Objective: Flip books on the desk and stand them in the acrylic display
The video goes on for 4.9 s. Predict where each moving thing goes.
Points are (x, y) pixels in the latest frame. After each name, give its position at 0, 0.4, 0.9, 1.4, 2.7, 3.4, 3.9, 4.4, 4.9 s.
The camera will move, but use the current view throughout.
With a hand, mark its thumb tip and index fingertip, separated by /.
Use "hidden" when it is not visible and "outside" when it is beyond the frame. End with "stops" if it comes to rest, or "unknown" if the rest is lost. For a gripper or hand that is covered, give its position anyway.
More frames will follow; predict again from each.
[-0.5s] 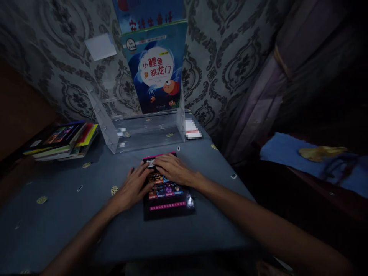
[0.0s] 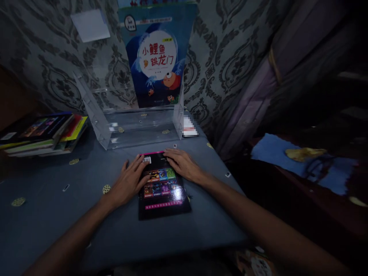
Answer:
black and pink paperback book: (162, 183) (160, 180) (160, 179) (160, 180) (158, 178) (157, 187) (156, 170) (156, 166) (156, 165)
left hand: (148, 174)/(149, 164) (149, 173)/(149, 164) (163, 165)/(168, 160) (163, 162)/(173, 158) (172, 207)/(186, 199) (180, 213)/(181, 200) (176, 193)/(178, 183) (159, 171)/(163, 163) (138, 153)/(143, 148)
right hand: (167, 159)/(160, 155) (170, 156)/(163, 154) (176, 148)/(169, 145) (176, 149)/(170, 146) (171, 158)/(166, 152) (189, 215)/(177, 202) (183, 195)/(174, 181) (180, 184)/(171, 175) (145, 179)/(138, 174)

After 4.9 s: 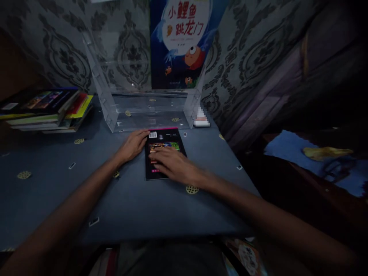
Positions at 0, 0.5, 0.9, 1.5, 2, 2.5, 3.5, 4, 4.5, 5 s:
black and pink paperback book: (166, 152) (165, 153) (167, 152) (163, 155) (154, 157) (156, 158) (155, 152) (162, 145) stops
left hand: (146, 139)/(152, 134) (147, 138)/(151, 134) (183, 173)/(177, 156) (178, 185)/(181, 167) (164, 184)/(155, 165) (172, 171)/(166, 161) (170, 171)/(167, 160) (174, 157)/(173, 147) (131, 137)/(139, 134) (131, 137)/(140, 135)
right hand: (155, 165)/(147, 160) (187, 185)/(174, 182) (196, 163)/(186, 159) (175, 143)/(171, 136) (182, 156)/(175, 151) (188, 154)/(179, 150) (172, 160)/(165, 156) (179, 150)/(170, 146) (145, 145)/(135, 142) (142, 169)/(131, 171)

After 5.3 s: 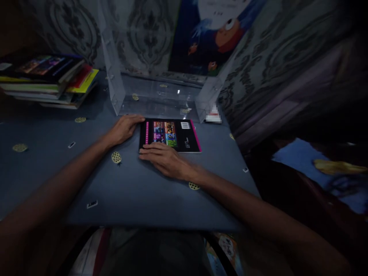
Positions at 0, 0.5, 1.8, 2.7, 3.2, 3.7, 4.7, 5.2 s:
black and pink paperback book: (169, 136) (167, 135) (162, 150) (158, 188) (176, 154) (166, 153) (166, 155) (159, 156)
left hand: (137, 123)/(146, 121) (136, 124)/(145, 122) (139, 129)/(145, 129) (150, 146)/(152, 151) (157, 129)/(159, 126) (153, 125)/(158, 121) (138, 128)/(143, 120) (156, 135)/(152, 132)
right hand: (151, 159)/(139, 158) (189, 141)/(182, 137) (186, 179)/(182, 162) (199, 225)/(182, 217) (207, 171)/(199, 171) (193, 188)/(183, 196) (173, 135)/(167, 128) (187, 128)/(178, 118)

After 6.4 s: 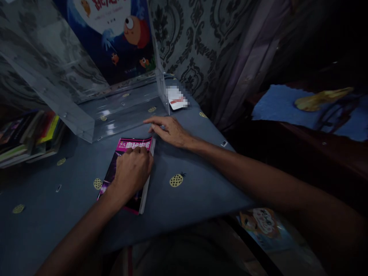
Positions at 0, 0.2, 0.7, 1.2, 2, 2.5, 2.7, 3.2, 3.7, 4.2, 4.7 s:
black and pink paperback book: (130, 172) (129, 172) (130, 173) (132, 173) (141, 150) (140, 149) (139, 148) (138, 151) (136, 151) (142, 151) (139, 152)
left hand: (148, 153)/(144, 158) (153, 155)/(146, 158) (129, 200)/(135, 167) (131, 213)/(137, 165) (156, 174)/(150, 147) (153, 172)/(152, 161) (150, 170)/(151, 161) (152, 172)/(151, 162) (150, 171)/(150, 162) (134, 154)/(136, 145) (128, 150)/(124, 138)
right hand: (152, 126)/(141, 123) (150, 137)/(143, 139) (149, 146)/(154, 152) (150, 139)/(152, 146) (152, 133)/(145, 128) (153, 139)/(143, 138) (155, 143)/(147, 143) (155, 161)/(148, 161) (152, 168)/(148, 170) (146, 139)/(144, 129) (144, 156)/(145, 137)

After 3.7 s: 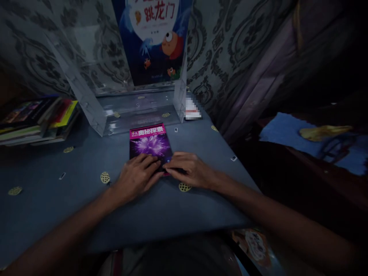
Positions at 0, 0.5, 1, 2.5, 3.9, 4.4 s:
black and pink paperback book: (151, 150) (153, 152) (150, 153) (158, 139) (155, 154) (155, 154)
left hand: (162, 172)/(161, 164) (145, 154)/(148, 145) (140, 149)/(137, 136) (139, 127)/(135, 111) (150, 139)/(144, 130) (174, 151)/(157, 154)
right hand: (167, 170)/(161, 171) (159, 141)/(156, 131) (154, 157)/(157, 140) (173, 130)/(173, 109) (165, 140)/(163, 137) (164, 134)/(160, 139)

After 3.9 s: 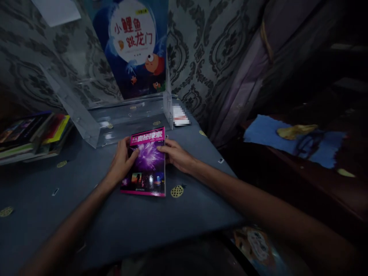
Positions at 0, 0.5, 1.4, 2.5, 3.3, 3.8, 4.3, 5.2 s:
black and pink paperback book: (146, 162) (145, 162) (148, 161) (148, 152) (140, 105) (133, 55) (145, 76) (146, 82)
left hand: (141, 148)/(135, 139) (162, 158)/(147, 162) (158, 159)/(153, 166) (132, 146)/(130, 137) (123, 112)/(120, 99) (112, 72)/(105, 46) (129, 85)/(127, 73) (127, 89)/(127, 93)
right hand: (155, 147)/(153, 145) (153, 142)/(149, 147) (154, 141)/(150, 149) (160, 139)/(153, 134) (155, 97)/(150, 90) (157, 50)/(150, 39) (163, 71)/(156, 61) (168, 80)/(167, 74)

